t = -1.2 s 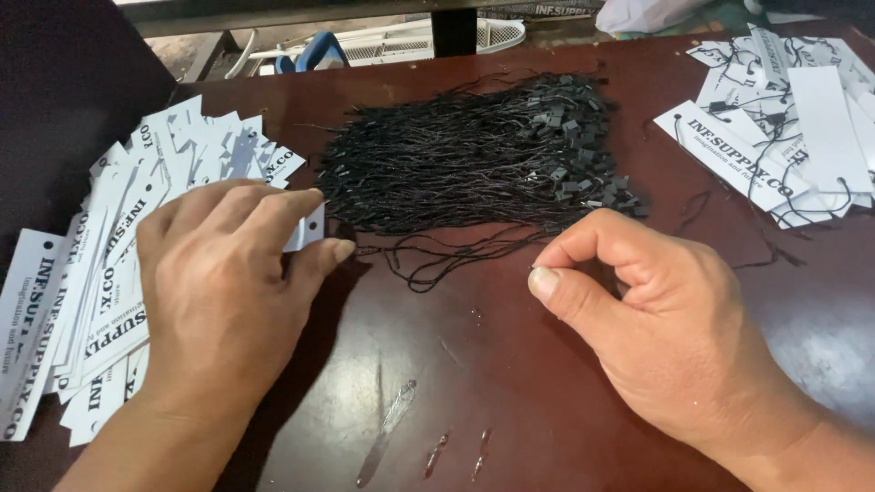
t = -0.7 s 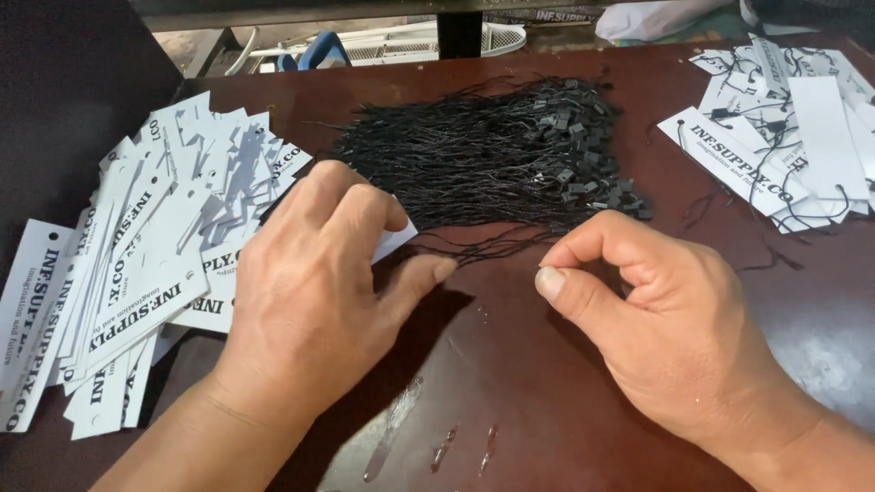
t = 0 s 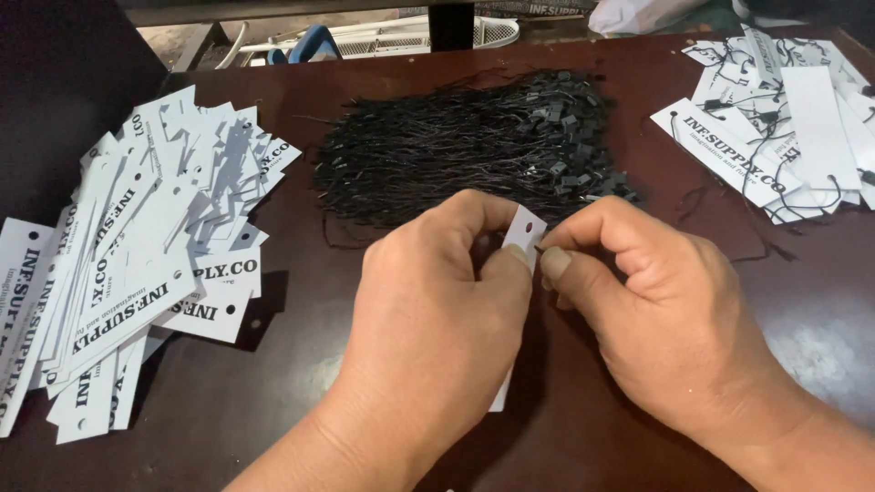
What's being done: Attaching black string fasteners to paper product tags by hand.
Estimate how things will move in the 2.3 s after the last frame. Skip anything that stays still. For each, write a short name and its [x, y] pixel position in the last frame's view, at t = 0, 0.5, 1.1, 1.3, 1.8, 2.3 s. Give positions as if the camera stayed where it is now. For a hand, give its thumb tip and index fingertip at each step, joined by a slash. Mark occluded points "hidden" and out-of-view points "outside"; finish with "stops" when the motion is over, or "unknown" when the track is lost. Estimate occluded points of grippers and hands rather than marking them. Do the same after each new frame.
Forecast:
white printed paper tag: [514, 294] [530, 349] [571, 374] [568, 373] [604, 284] [743, 259]
black string fastener: [539, 249] [546, 234] [564, 223] [570, 219] [586, 209] [731, 178]
left hand: [498, 260]/[530, 249] [537, 284]/[550, 249] [524, 274]/[513, 298] [521, 266]/[506, 291] [468, 229]/[470, 267] [434, 223]/[445, 253]
right hand: [557, 263]/[546, 276] [559, 254]/[553, 274] [543, 273]/[547, 300] [561, 266]/[547, 319] [610, 221]/[613, 252] [758, 190]/[754, 180]

